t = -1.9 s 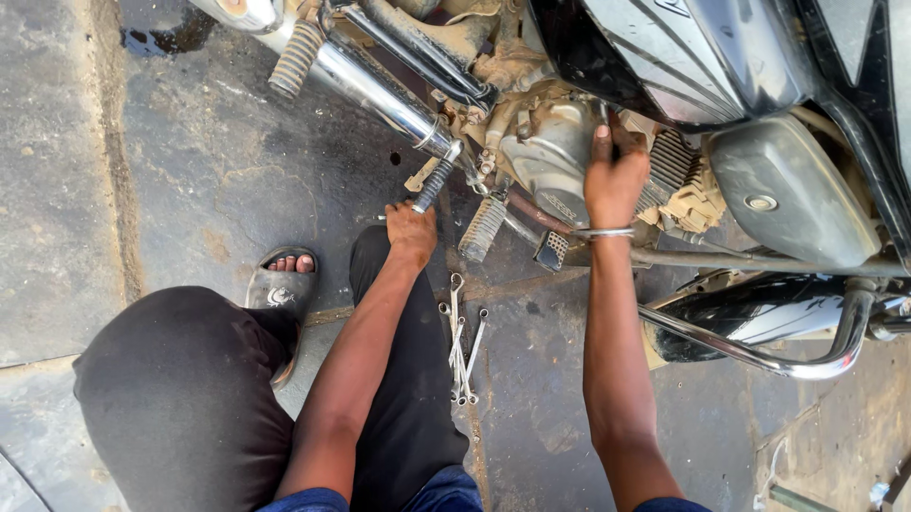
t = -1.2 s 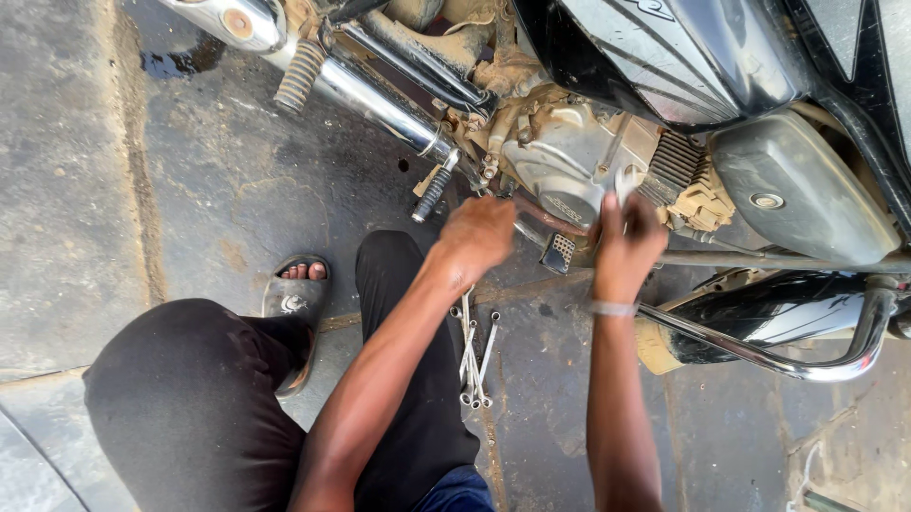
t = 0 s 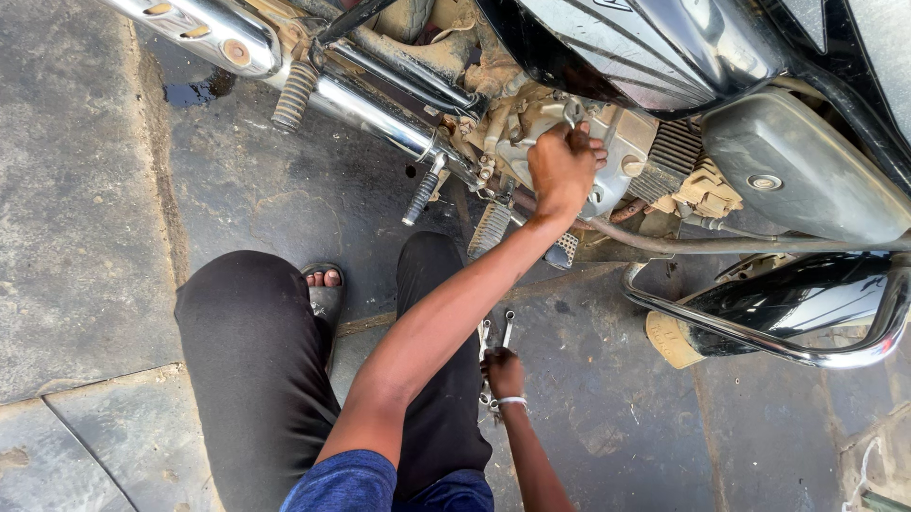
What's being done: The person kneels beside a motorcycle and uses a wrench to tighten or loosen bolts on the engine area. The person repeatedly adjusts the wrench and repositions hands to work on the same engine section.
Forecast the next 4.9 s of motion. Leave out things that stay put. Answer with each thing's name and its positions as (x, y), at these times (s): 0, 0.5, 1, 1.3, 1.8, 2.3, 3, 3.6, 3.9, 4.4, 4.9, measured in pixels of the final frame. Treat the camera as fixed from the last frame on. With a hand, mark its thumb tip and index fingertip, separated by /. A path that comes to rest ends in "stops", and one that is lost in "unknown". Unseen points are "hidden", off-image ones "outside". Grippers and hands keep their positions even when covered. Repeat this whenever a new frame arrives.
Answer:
large open-end wrench: (572, 125) (546, 162) (533, 117) (533, 109) (539, 109) (542, 110) stops
slim open-end wrench: hidden (483, 365) (570, 120) (565, 119) (560, 109) (558, 111) (547, 145) (543, 186) (568, 147) (564, 138) (549, 146)
left hand: (578, 132)/(587, 130) (556, 166)/(547, 170) (516, 137)/(526, 95) (536, 119)/(538, 98) (528, 118)/(541, 108) (530, 116)/(539, 111) (534, 113)/(539, 113) (553, 116)/(544, 101) (548, 115)/(546, 99) (550, 112)/(543, 112) (539, 108)/(550, 112)
right hand: (487, 349)/(487, 354) (497, 320)/(493, 322) (572, 95)/(571, 94) (587, 93)/(574, 104) (568, 100)/(567, 107) (563, 95)/(568, 103) (517, 154)/(549, 128) (542, 194)/(534, 193) (573, 154)/(561, 159) (575, 141)/(560, 148) (558, 114)/(547, 111)

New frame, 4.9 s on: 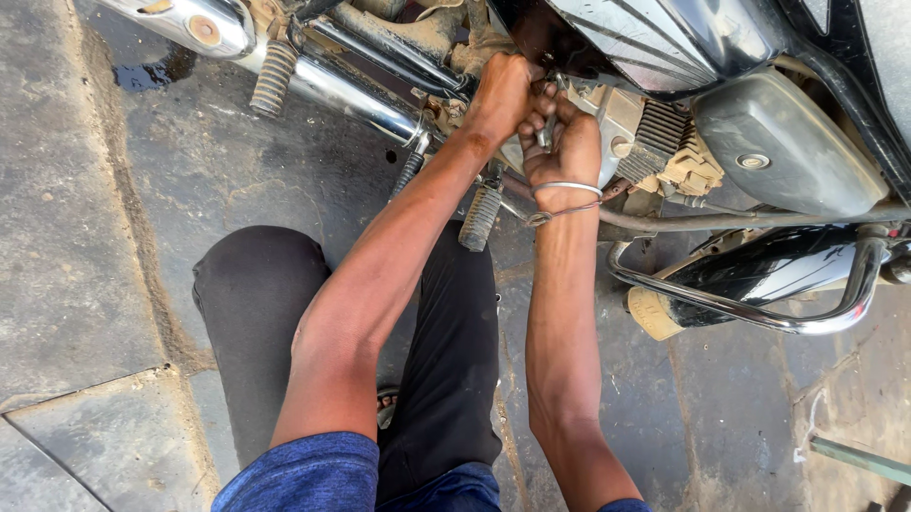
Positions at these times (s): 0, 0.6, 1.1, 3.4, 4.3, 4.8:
large open-end wrench: (541, 85) (535, 116) (534, 106) hidden (510, 111) (510, 111)
slim open-end wrench: (548, 125) (571, 90) hidden hidden hidden hidden
small open-end wrench: hidden hidden hidden hidden (568, 198) (558, 120)
left hand: (531, 84)/(542, 89) (531, 143)/(541, 97) (569, 148)/(532, 81) unknown
right hand: (556, 91)/(546, 89) (561, 78)/(553, 93) (562, 78)/(553, 84) (422, 341)/(439, 324) (562, 224)/(575, 199) (555, 134)/(570, 109)

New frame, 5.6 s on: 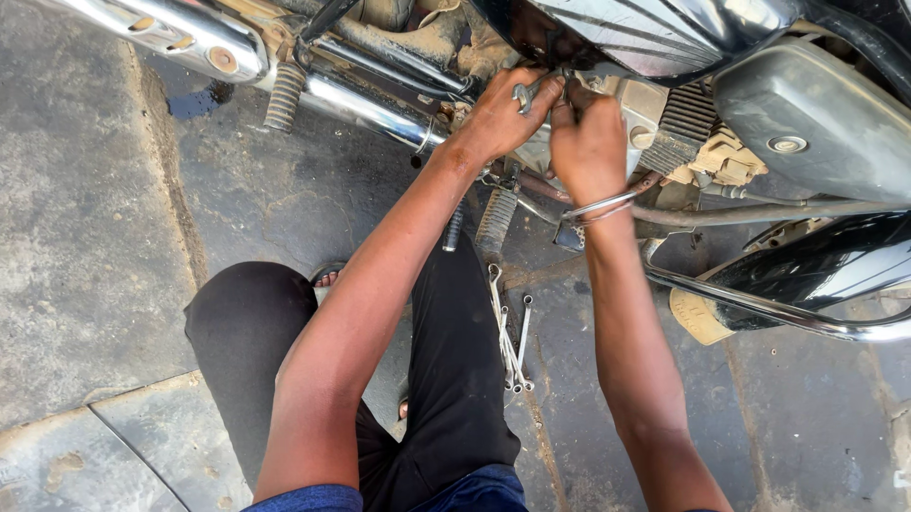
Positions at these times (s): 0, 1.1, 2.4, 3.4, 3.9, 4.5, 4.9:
large open-end wrench: (530, 91) (512, 78) (545, 127) (570, 111) (557, 106) (539, 90) (555, 93)
small open-end wrench: (568, 97) (573, 102) (582, 105) (629, 170) (639, 173) (570, 97) (582, 98)
left hand: (554, 88)/(542, 75) (544, 71)/(525, 85) (554, 142)/(553, 151) (579, 127)/(572, 135) (560, 117)/(556, 125) (548, 87)/(548, 95) (555, 66)/(563, 83)
right hand: (559, 103)/(562, 93) (573, 109)/(573, 99) (578, 89)/(562, 102) (635, 149)/(617, 150) (642, 152)/(616, 152) (575, 105)/(578, 90) (587, 113)/(594, 95)

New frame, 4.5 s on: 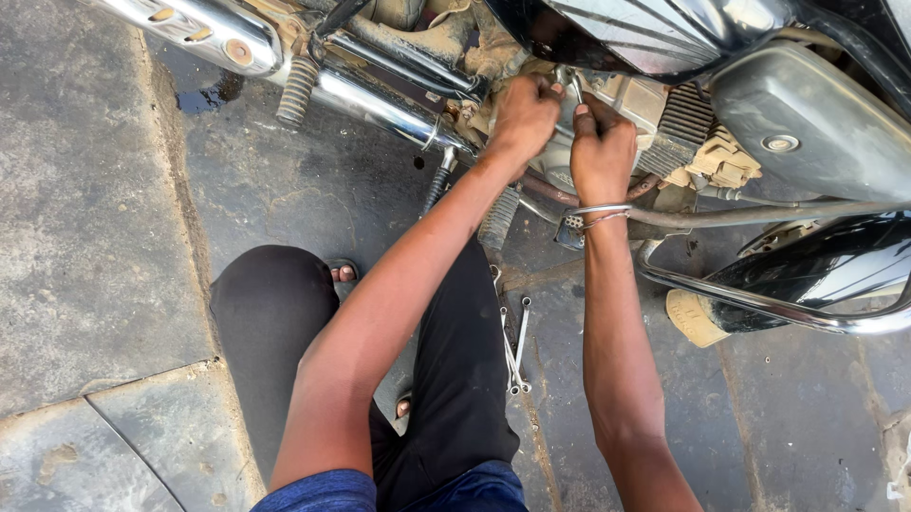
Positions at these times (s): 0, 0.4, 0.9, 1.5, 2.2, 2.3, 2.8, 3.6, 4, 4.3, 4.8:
large open-end wrench: (549, 94) (564, 97) (569, 96) (561, 101) (567, 107) (568, 108) (565, 109) (566, 96) (566, 95) (567, 99) (537, 122)
small open-end wrench: (579, 100) (590, 101) (585, 87) (570, 90) (574, 94) (577, 90) (576, 86) (584, 87) (592, 86) (614, 92) (591, 151)
left hand: (558, 91)/(558, 99) (566, 71)/(572, 88) (563, 81)/(574, 85) (556, 79)/(567, 87) (561, 84)/(573, 89) (560, 81)/(569, 88) (560, 76)/(570, 84) (568, 75)/(581, 94) (569, 81)/(573, 90) (566, 74)/(577, 80) (559, 90)/(565, 101)
right hand: (584, 107)/(587, 94) (596, 115)/(602, 99) (586, 96)/(587, 81) (570, 96)/(576, 83) (573, 102)/(578, 84) (576, 103)/(582, 85) (579, 86)/(580, 92) (590, 91)/(590, 79) (597, 89)/(604, 82) (613, 95)/(616, 98) (590, 153)/(589, 150)

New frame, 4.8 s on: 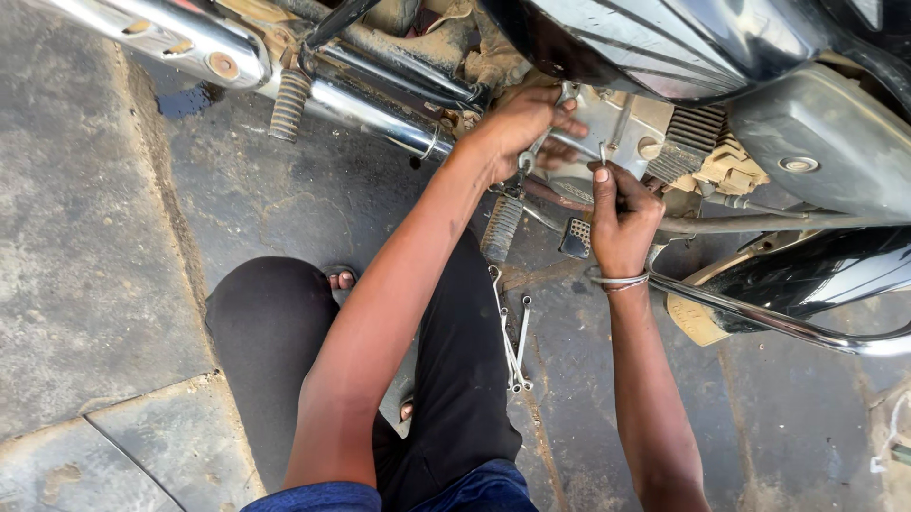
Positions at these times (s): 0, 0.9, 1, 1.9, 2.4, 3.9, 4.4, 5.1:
large open-end wrench: (545, 131) (572, 114) (574, 107) (576, 99) (567, 92) (568, 99) stops
small open-end wrench: (604, 165) (617, 197) (621, 195) (620, 167) (592, 97) (604, 100) (603, 107) (587, 106)
right hand: (602, 168)/(600, 163) (619, 202)/(617, 194) (618, 203)/(616, 195) (624, 170)/(621, 159) (593, 101)/(599, 93) (606, 105)/(606, 89) (601, 119)/(608, 106) (587, 127)/(593, 96)

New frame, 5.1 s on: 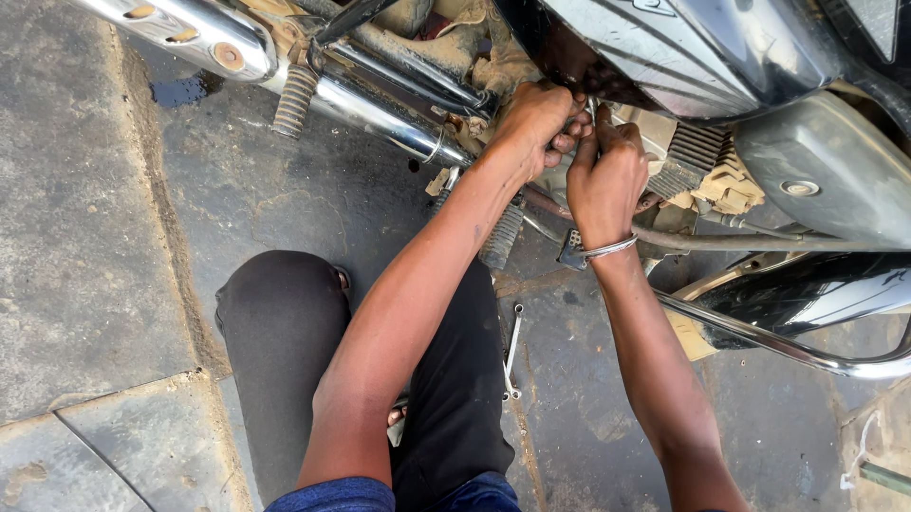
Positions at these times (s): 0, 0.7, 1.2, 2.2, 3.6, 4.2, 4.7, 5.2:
small open-end wrench: (594, 117) (609, 113) (607, 119) (610, 121) (616, 116) (616, 115) stops
right hand: (592, 138)/(599, 108) (622, 127)/(616, 106) (612, 135)/(617, 113) (608, 133)/(616, 110) (614, 122)/(619, 112) (616, 131)/(617, 100) (641, 132)/(622, 102) (624, 135)/(618, 109)

